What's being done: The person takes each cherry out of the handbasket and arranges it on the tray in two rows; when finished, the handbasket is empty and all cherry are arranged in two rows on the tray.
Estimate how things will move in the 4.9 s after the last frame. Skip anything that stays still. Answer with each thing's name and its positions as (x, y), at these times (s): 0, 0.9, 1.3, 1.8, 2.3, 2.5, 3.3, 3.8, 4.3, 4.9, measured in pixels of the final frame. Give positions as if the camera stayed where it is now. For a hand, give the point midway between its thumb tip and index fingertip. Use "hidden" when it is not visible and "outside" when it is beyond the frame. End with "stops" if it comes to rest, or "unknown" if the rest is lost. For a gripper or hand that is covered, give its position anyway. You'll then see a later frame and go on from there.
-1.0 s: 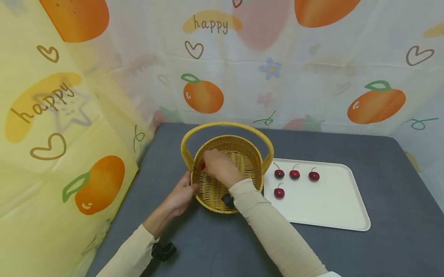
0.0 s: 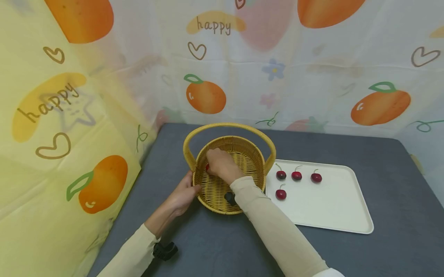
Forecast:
red cherry with stem: (209, 168) (227, 162) (267, 159) (300, 169) (304, 190) (304, 193) (302, 196) stops
right hand: (205, 167) (223, 164) (261, 163) (294, 171) (299, 191) (299, 195) stops

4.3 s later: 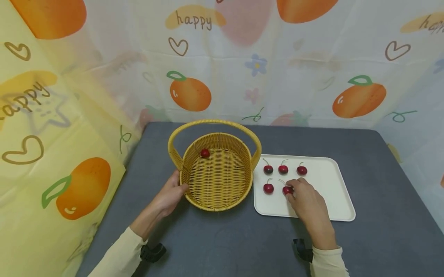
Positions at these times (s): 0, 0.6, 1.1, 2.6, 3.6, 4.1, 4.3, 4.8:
red cherry with stem: (205, 153) (205, 153) (205, 153) hidden hidden (197, 157) (197, 159) (221, 163)
right hand: (283, 190) (282, 191) (279, 183) (200, 151) (199, 159) (195, 160) (194, 161) (216, 167)

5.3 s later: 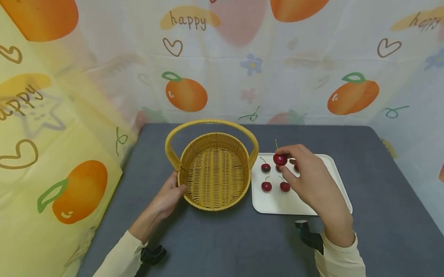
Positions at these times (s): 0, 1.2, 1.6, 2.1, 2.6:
red cherry with stem: (280, 158) (304, 187) stops
right hand: (273, 162) (298, 189) stops

